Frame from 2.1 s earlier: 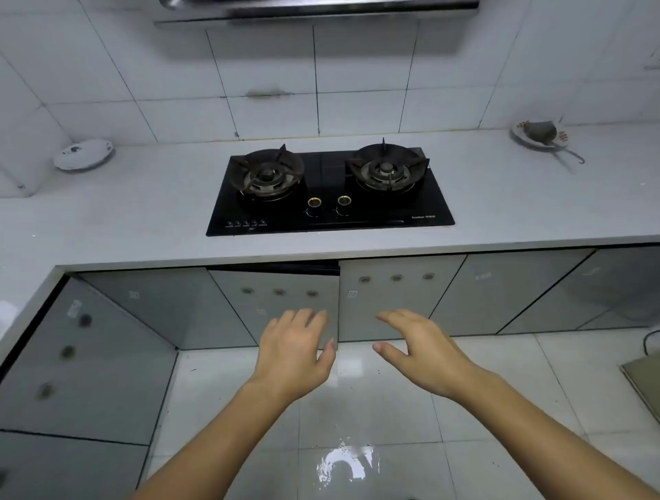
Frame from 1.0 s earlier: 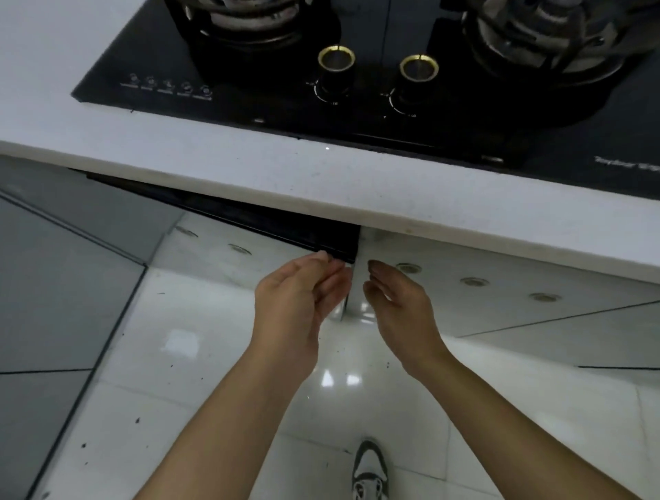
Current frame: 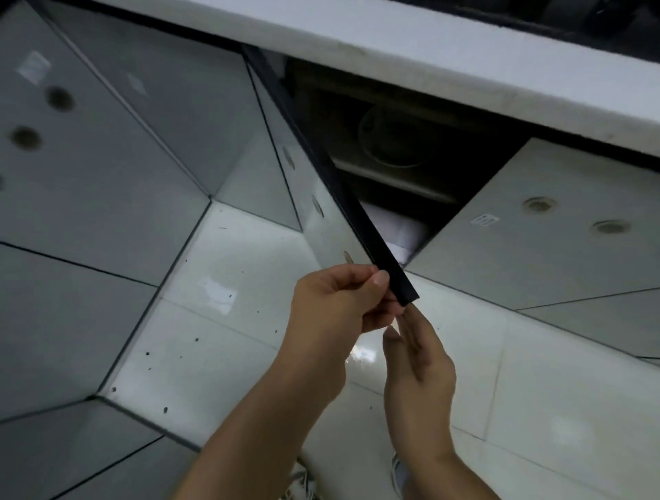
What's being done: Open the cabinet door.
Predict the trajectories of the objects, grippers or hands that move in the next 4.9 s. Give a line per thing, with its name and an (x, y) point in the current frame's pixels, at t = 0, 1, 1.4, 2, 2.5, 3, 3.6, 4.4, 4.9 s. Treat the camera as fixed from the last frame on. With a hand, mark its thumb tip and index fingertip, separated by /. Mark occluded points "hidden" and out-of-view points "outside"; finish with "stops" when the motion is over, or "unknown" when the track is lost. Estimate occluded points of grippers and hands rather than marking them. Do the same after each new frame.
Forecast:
grey cabinet door with black frame: (315, 211) (235, 219) (243, 217) stops
grey cabinet door with black frame: (547, 237) (547, 237) (547, 237) (547, 237) (547, 237) (646, 250) (644, 279) (659, 318) outside
left hand: (380, 279)/(393, 280) (65, 279)/(75, 278) (123, 224)/(136, 207) (462, 236)/(465, 215) (480, 189)/(495, 189) (487, 193)/(525, 182) (486, 280)/(525, 242) (563, 474)/(614, 452) outside
right hand: (389, 333)/(396, 292) (93, 357)/(86, 312) (260, 315)/(254, 288) (604, 260)/(584, 245) (606, 152)/(592, 132) (602, 158)/(594, 132) (634, 245)/(608, 219) outside outside

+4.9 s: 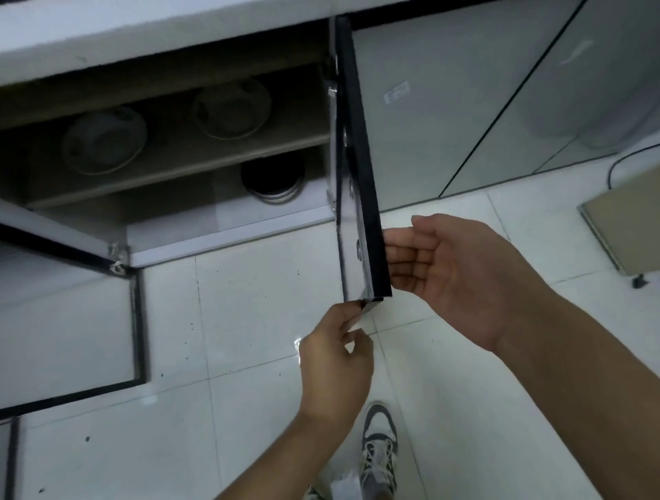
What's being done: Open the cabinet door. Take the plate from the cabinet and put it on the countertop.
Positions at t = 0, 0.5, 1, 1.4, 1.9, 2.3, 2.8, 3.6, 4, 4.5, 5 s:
grey cabinet door with black frame: (356, 186) (376, 188) (379, 207) stops
white plate with floral pattern: (232, 108) (232, 108) (232, 108) (232, 108) (232, 108) (232, 108) (232, 108) (228, 113) (228, 115) (219, 130) (203, 167)
left hand: (357, 336)/(367, 309) (423, 317)/(437, 287) (372, 275)/(374, 256) (269, 257)/(271, 242) (172, 218)/(172, 207) (175, 177)/(171, 167) (177, 145)/(179, 137) (192, 125)/(190, 119) (193, 124)/(192, 119) (184, 143)/(183, 138) (163, 194)/(165, 190)
right hand: (412, 226)/(371, 245) (506, 204)/(473, 224) (520, 137)/(504, 143) (332, 129)/(324, 128) (247, 189)/(254, 173) (254, 162)/(261, 153) (261, 131)/(267, 125) (261, 114)/(258, 117) (262, 114)/(259, 115) (258, 132)/(252, 128) (247, 164)/(242, 164)

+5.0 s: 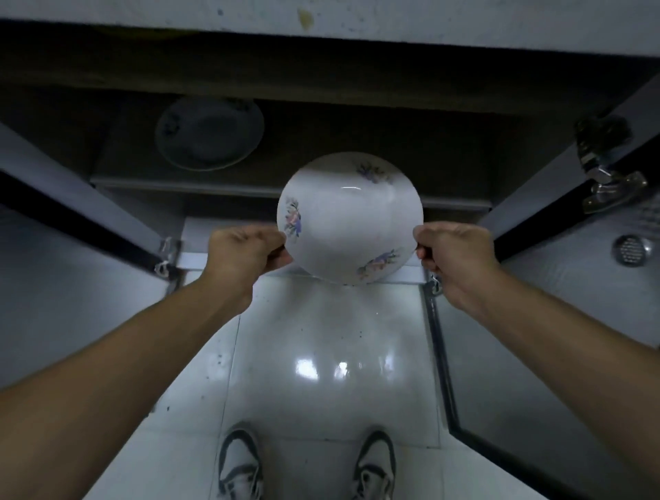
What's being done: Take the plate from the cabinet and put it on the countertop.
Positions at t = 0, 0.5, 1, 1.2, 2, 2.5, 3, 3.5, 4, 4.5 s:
white plate with floral pattern: (350, 218) (309, 286) hidden hidden hidden hidden hidden hidden hidden hidden
left hand: (281, 236)/(286, 232) (212, 323)/(223, 322) unknown
right hand: (414, 232)/(411, 233) (408, 298)/(400, 305) unknown

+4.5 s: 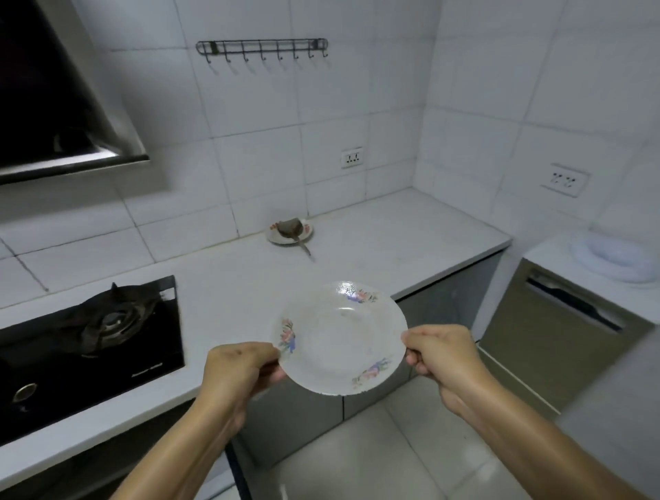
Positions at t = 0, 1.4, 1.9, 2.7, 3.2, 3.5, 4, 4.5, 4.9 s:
white plate with floral pattern: (340, 338) (395, 209) (367, 206) (354, 207) stops
left hand: (277, 354)/(283, 359) (370, 213)/(373, 216) (347, 213)/(351, 210) (338, 211)/(338, 208) (337, 214)/(339, 209) (338, 214)/(339, 212) (340, 203)/(331, 205) (348, 184)/(341, 184) (356, 185)/(344, 180)
right hand: (404, 340)/(397, 348) (423, 209)/(420, 207) (388, 207)/(386, 206) (373, 208)/(372, 206) (372, 206)/(371, 206) (372, 206)/(371, 206) (373, 196)/(375, 199) (366, 184)/(364, 183) (369, 187)/(364, 180)

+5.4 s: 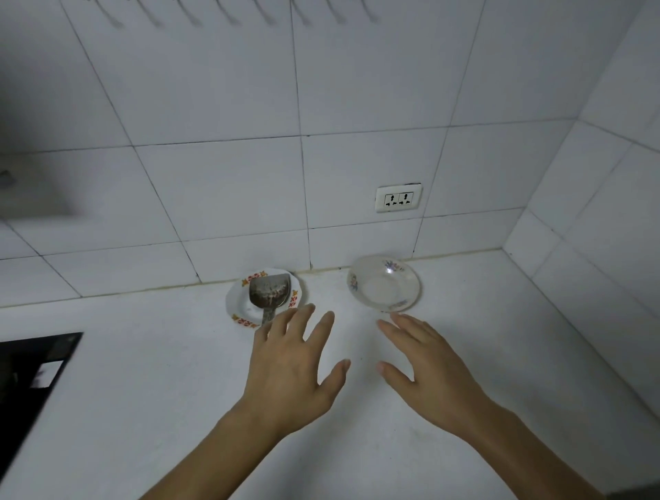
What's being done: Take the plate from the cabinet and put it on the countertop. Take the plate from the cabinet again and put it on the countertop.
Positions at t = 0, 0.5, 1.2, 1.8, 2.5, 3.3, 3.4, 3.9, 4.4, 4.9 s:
left hand: (345, 361)/(324, 321) (320, 382)/(301, 339) outside unknown
right hand: (377, 360)/(377, 316) (359, 384)/(359, 336) outside unknown

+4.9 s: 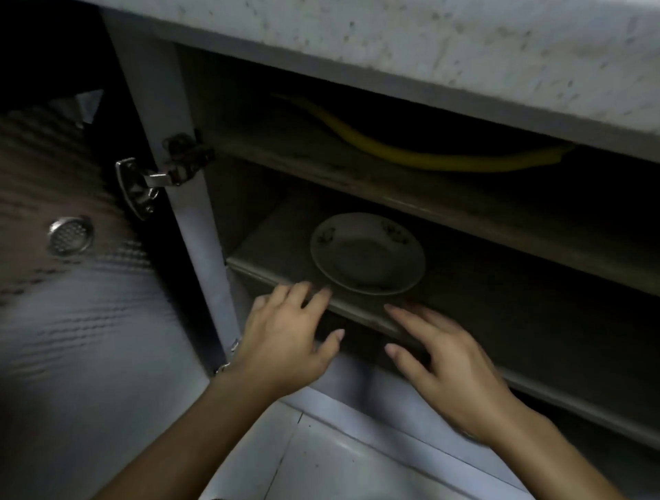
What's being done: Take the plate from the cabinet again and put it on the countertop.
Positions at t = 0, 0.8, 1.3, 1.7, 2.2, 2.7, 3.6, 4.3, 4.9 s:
white plate with floral pattern: (367, 253) (367, 254) (361, 263) (345, 276) (311, 331) hidden hidden hidden hidden
left hand: (340, 329)/(327, 288) (312, 254)/(315, 244) (299, 271)/(302, 255) (273, 292)/(275, 287) (168, 390)/(168, 373) unknown
right hand: (387, 345)/(381, 299) (424, 263)/(425, 271) (420, 273)/(422, 277) (418, 295)/(423, 295) (436, 338)/(434, 332) unknown

